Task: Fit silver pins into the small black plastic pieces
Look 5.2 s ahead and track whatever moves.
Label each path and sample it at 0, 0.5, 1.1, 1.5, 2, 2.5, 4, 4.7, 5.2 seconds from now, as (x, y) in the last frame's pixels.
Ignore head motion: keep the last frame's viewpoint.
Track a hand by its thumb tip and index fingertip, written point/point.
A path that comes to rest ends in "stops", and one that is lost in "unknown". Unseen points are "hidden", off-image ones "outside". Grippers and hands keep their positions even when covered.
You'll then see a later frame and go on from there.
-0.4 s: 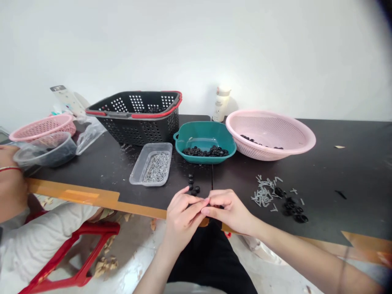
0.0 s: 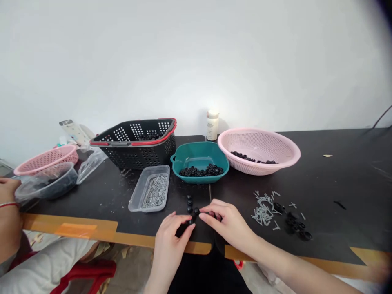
small black plastic piece: hidden hidden hidden hidden hidden (207, 241) (210, 233) (220, 244) (227, 231)
left hand: (191, 223)/(194, 219) (199, 171)/(201, 168) (216, 164)/(213, 161) (217, 153)/(215, 149) outside (214, 250)/(207, 238) (215, 238)/(212, 234) (224, 249)/(220, 250) (229, 231)/(228, 229)
right hand: (201, 217)/(199, 216) (204, 211)/(199, 212) (210, 203)/(203, 199) (278, 182)/(278, 182) (279, 183)/(275, 183) (220, 237)/(216, 233) (219, 237)/(224, 238) (224, 241)/(226, 246) (295, 207)/(292, 205)

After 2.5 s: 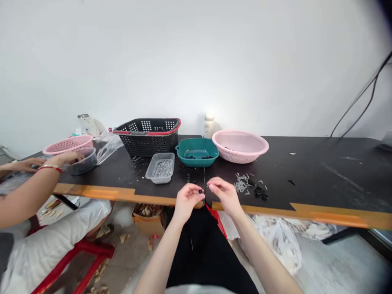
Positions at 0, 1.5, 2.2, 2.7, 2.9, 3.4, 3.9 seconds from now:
small black plastic piece: (201, 192) (203, 192) (209, 196) (214, 190) (213, 188) (206, 190) (203, 181)
black plastic ring piece: hidden hidden hidden hidden (255, 180) (246, 175) (209, 177)
left hand: (205, 195)/(201, 191) (206, 194)/(204, 192) (211, 198)/(208, 199) (215, 189)/(215, 190) (216, 188)/(214, 186) (209, 190)/(209, 190) (206, 183)/(204, 180)
right hand: (209, 187)/(206, 188) (208, 191)/(211, 189) (211, 187)/(212, 193) (260, 180)/(259, 180) (252, 181)/(252, 179) (244, 177)/(246, 176) (209, 181)/(205, 173)

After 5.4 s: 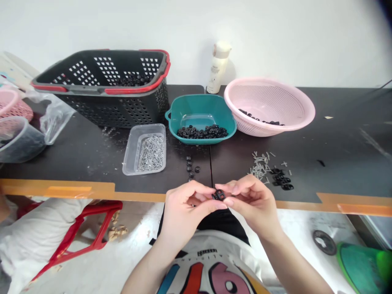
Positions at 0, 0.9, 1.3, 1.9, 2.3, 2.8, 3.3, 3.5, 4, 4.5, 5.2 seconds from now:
small black plastic piece: (217, 195) (218, 202) (220, 203) (223, 209) (223, 209) (224, 210) (220, 211) (219, 211) (223, 214) (226, 221) (222, 216)
black plastic ring piece: (220, 194) (220, 203) (222, 203) (225, 209) (225, 209) (225, 210) (221, 211) (221, 211) (225, 214) (227, 221) (223, 216)
left hand: (222, 203)/(215, 197) (225, 204)/(224, 196) (223, 205)/(219, 198) (222, 206)/(220, 203) (222, 206)/(221, 205) (227, 211)/(222, 205) (229, 219)/(224, 200) (224, 214)/(223, 202) (229, 216)/(225, 205) (230, 222)/(228, 210) (227, 217)/(228, 206)
right hand: (223, 200)/(235, 195) (223, 206)/(226, 198) (224, 208)/(221, 198) (228, 210)/(227, 203) (226, 207)/(220, 218) (226, 209)/(221, 219) (224, 210)/(227, 226) (223, 212)/(217, 216) (226, 214)/(227, 231) (227, 222)/(222, 228) (224, 215)/(221, 222)

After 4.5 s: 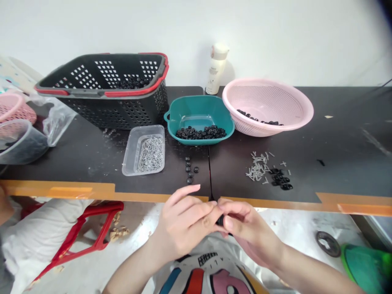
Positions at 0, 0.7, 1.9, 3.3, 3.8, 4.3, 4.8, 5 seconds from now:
small black plastic piece: (220, 220) (217, 215) (215, 215) (206, 197) (202, 177) stops
black plastic ring piece: (222, 220) (218, 215) (216, 215) (206, 197) (202, 177) stops
left hand: (226, 221)/(224, 209) (223, 216)/(224, 206) (212, 216)/(214, 205) (203, 196)/(207, 191) (201, 126)/(200, 125) (209, 128)/(207, 124) (237, 146)/(224, 152) (224, 178)/(232, 170)
right hand: (222, 221)/(218, 228) (220, 214)/(218, 221) (208, 221)/(218, 233) (199, 201)/(200, 198) (203, 180)/(200, 172) (227, 178)/(222, 173) (273, 153)/(272, 155) (272, 155)/(272, 154)

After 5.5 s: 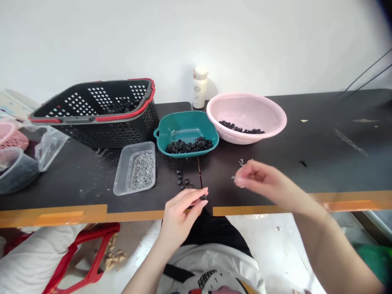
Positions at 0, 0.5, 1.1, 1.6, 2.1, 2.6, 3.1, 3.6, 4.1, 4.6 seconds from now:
small black plastic piece: (203, 198) (198, 207) (201, 212) (205, 209) (208, 208) (207, 206) (213, 204) (210, 202) (208, 203) (211, 214)
silver pin: (233, 177) (202, 207) (204, 211) (209, 208) (209, 206) (209, 203) (217, 200) hidden hidden hidden
black plastic ring piece: hidden hidden hidden hidden (263, 175) (263, 179) (220, 197) (214, 197) (211, 201) (214, 215)
left hand: (203, 201)/(209, 191) (204, 211)/(200, 206) (207, 216)/(203, 215) (205, 212)/(204, 202) (205, 209)/(215, 200) (207, 209)/(205, 202) (219, 209)/(216, 202) (213, 208)/(211, 203) (212, 207)/(210, 201) (224, 216)/(216, 211)
right hand: (236, 180)/(240, 181) (214, 210)/(212, 216) (213, 213)/(210, 223) (266, 177)/(263, 174) (268, 176)/(266, 175) (265, 178)/(260, 173) (223, 194)/(218, 190) (218, 195)/(212, 189) (216, 199)/(211, 194) (215, 219)/(205, 210)

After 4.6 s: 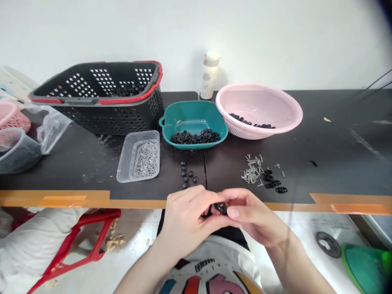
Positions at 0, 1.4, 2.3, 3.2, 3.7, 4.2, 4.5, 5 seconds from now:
small black plastic piece: (220, 207) (213, 211) (217, 223) (217, 222) (216, 217) (212, 209) (208, 210) (207, 182)
black plastic ring piece: (223, 208) (216, 212) (220, 223) (218, 222) (217, 217) (214, 209) (209, 210) (207, 182)
left hand: (234, 210)/(225, 204) (221, 217)/(221, 202) (228, 238)/(225, 215) (227, 232)/(224, 216) (224, 222)/(224, 214) (218, 212)/(218, 202) (216, 214)/(216, 206) (198, 171)/(197, 158)
right hand: (226, 212)/(213, 203) (218, 211)/(208, 211) (223, 229)/(219, 229) (218, 223)/(211, 228) (215, 218)/(208, 219) (213, 207)/(211, 216) (209, 210)/(208, 219) (207, 184)/(205, 182)

